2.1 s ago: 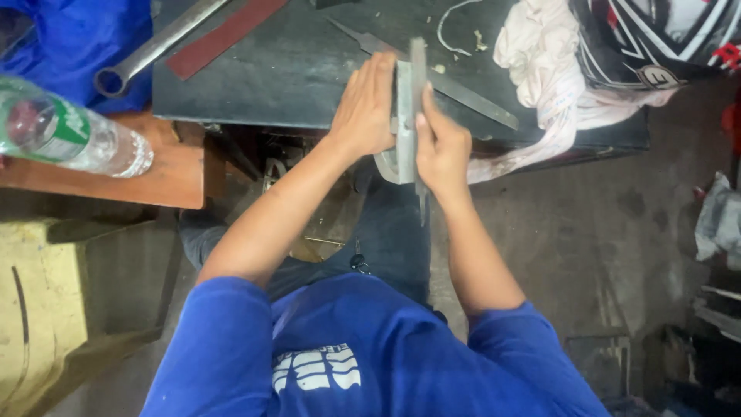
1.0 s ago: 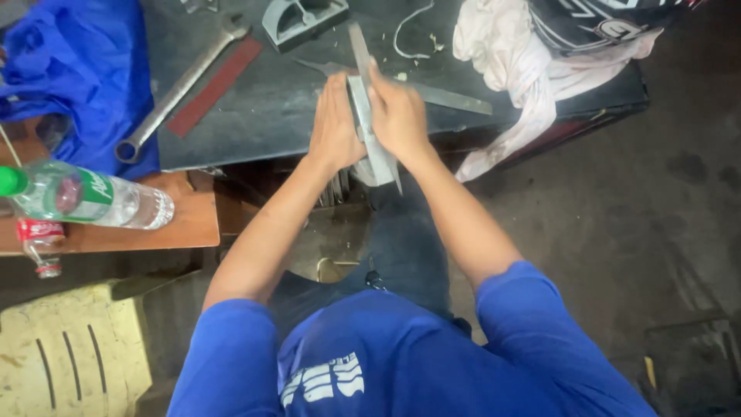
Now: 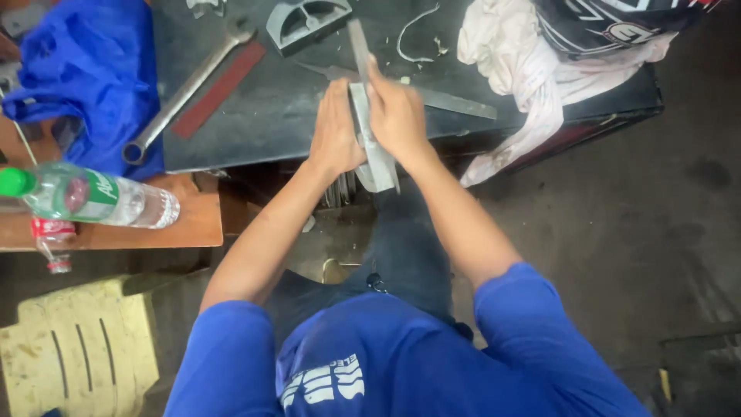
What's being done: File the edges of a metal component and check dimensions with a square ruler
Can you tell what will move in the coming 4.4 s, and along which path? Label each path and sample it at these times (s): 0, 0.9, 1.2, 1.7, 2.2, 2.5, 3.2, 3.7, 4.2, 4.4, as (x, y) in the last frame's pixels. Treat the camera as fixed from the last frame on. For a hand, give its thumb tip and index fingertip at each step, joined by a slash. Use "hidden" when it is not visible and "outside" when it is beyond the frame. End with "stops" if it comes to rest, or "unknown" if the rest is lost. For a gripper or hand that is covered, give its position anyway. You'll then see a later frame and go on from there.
gray cast metal component: (367, 138) (365, 131) (366, 130) (367, 130) (366, 132) (366, 132) (299, 116) (308, 105) (331, 80) (322, 79)
flat steel hand file: (373, 103) (448, 211) (414, 226) (409, 216) (419, 216) (423, 198) (394, 230) stops
left hand: (379, 115)/(354, 84) (377, 134)/(354, 75) (379, 135)/(355, 73) (381, 137)/(358, 72) (375, 134)/(358, 73) (363, 141)/(354, 70) (325, 120)/(311, 65) (325, 117)/(304, 61) (331, 80)/(297, 42) (340, 92)/(297, 44)
right hand: (372, 84)/(364, 55) (458, 195)/(439, 203) (419, 211)/(400, 202) (412, 210)/(396, 199) (419, 205)/(416, 181) (417, 190)/(419, 161) (389, 213)/(377, 202) stops

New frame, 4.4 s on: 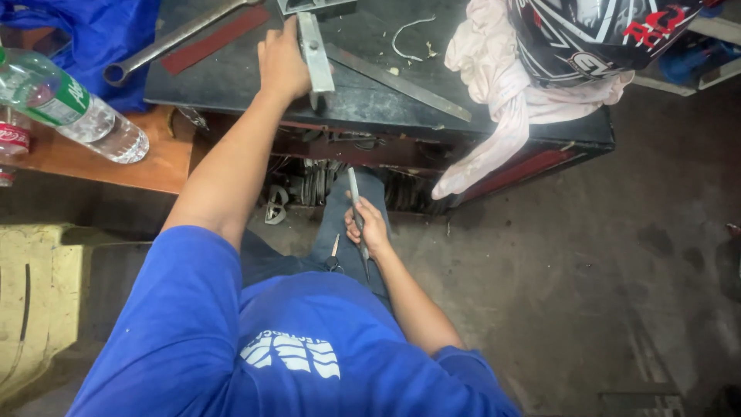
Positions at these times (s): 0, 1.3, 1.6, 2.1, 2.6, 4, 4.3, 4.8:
gray cast metal component: (315, 56) (314, 56) (313, 64) (316, 78) (314, 79) (310, 79) (315, 74) (315, 72)
flat steel hand file: (359, 222) (354, 225) (351, 226) (352, 225) (355, 153) (350, 146) (366, 164) (400, 220)
left hand: (330, 71)/(298, 18) (328, 72)/(297, 16) (320, 72)/(290, 12) (327, 75)/(299, 13) (326, 77)/(299, 13) (325, 68)/(290, 18) (326, 74)/(296, 16) (326, 86)/(326, 25)
right hand: (354, 203)/(346, 193) (349, 203)/(338, 195) (347, 207)/(337, 201) (348, 203)/(338, 195) (348, 138)/(348, 106) (334, 121)/(321, 72) (355, 141)/(336, 99) (389, 211)/(398, 186)

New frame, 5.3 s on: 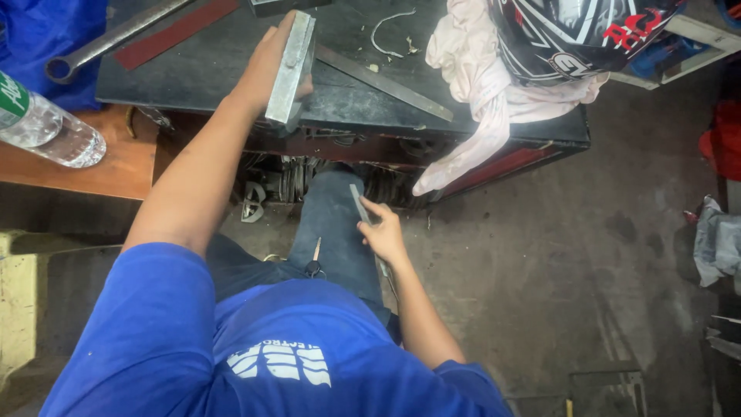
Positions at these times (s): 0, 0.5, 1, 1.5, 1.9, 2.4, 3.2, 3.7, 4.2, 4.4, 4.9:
flat steel hand file: (370, 229) (370, 238) (371, 224) (340, 117) (328, 112) (316, 106) (310, 45) (311, 43) (309, 45) (329, 94) (329, 93)
left hand: (304, 86)/(305, 28) (302, 82)/(306, 22) (306, 85)/(299, 13) (311, 59)/(272, 4) (312, 53)/(269, 6) (304, 48)/(272, 7) (310, 66)/(267, 12) (311, 65)/(269, 15) (314, 73)/(272, 16) (308, 64)/(268, 15) (313, 70)/(271, 15)
right hand: (360, 224)/(360, 197) (362, 223)/(361, 201) (363, 202)/(365, 176) (340, 88)/(337, 60) (323, 67)/(319, 36) (297, 41)/(295, 5) outside outside outside (298, 36)/(291, 16) (296, 37)/(287, 20)

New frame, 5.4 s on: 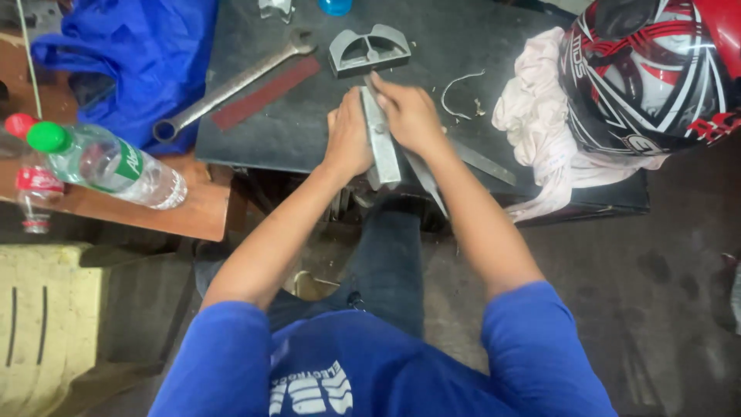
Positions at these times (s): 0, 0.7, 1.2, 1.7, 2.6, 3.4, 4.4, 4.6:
gray cast metal component: (379, 134) (379, 137) (379, 155) (378, 159) (381, 161) (384, 165) (386, 159) (381, 160)
flat steel hand file: (405, 146) (396, 182) (402, 188) (414, 225) (404, 151) (411, 172) (413, 173) (398, 141)
left hand: (389, 142)/(363, 94) (394, 127)/(364, 92) (400, 160)/(371, 95) (392, 154)/(372, 99) (388, 139)/(371, 103) (393, 155)/(375, 100) stops
right hand: (381, 100)/(371, 83) (391, 125)/(382, 103) (397, 163)/(402, 134) (408, 190)/(408, 161) (387, 127)/(378, 98) (390, 137)/(381, 117) (390, 141)/(380, 116) (380, 116)/(369, 94)

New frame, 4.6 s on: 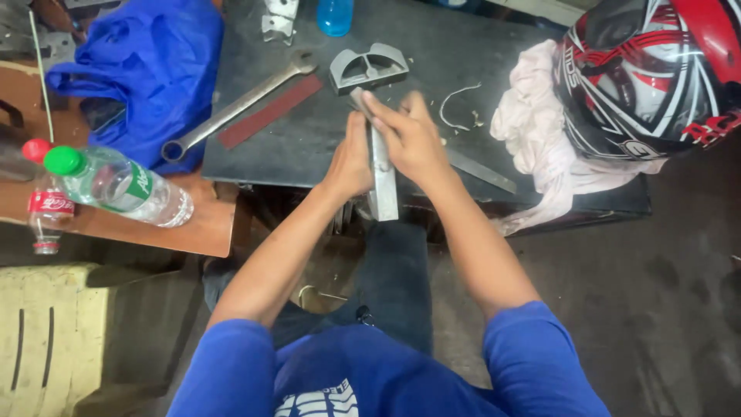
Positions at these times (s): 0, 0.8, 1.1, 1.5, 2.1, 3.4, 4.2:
gray cast metal component: (382, 167) (384, 162) (384, 161) (382, 157) (382, 151) (379, 156) (377, 146)
flat steel hand file: (399, 148) (406, 151) (412, 167) (410, 159) (417, 171) (456, 261) (429, 306)
left hand: (393, 163)/(373, 108) (392, 163)/(372, 106) (392, 160)/(371, 104) (392, 159)/(372, 101) (392, 152)/(370, 101) (393, 152)/(371, 93) (391, 145)/(358, 92)
right hand: (380, 124)/(370, 103) (388, 137)/(376, 126) (393, 137)/(381, 121) (389, 132)/(377, 113) (388, 139)/(377, 123) (452, 225)/(453, 198) (427, 292)/(420, 266)

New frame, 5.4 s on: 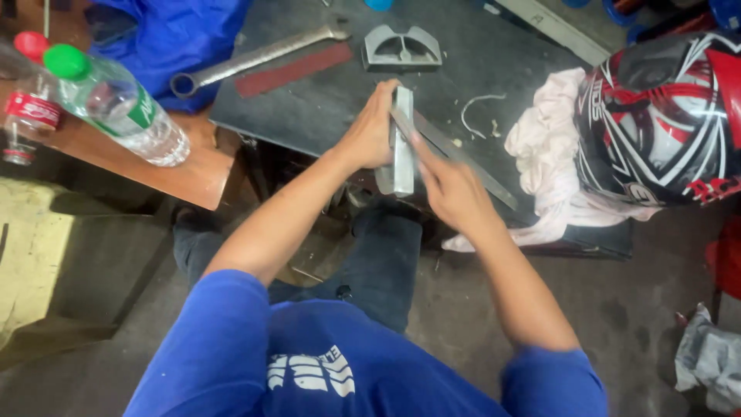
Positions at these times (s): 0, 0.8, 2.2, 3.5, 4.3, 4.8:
flat steel hand file: (440, 180) (434, 166) (459, 160) (433, 188) (486, 199) (461, 148)
left hand: (411, 147)/(400, 95) (413, 154)/(403, 89) (419, 154)/(415, 84) (422, 152)/(412, 93) (425, 161)/(439, 100) (412, 171)/(444, 110)
right hand: (423, 168)/(412, 139) (417, 164)/(403, 139) (442, 152)/(417, 143) (423, 182)/(419, 156) (476, 205)/(467, 180) (451, 148)/(431, 131)

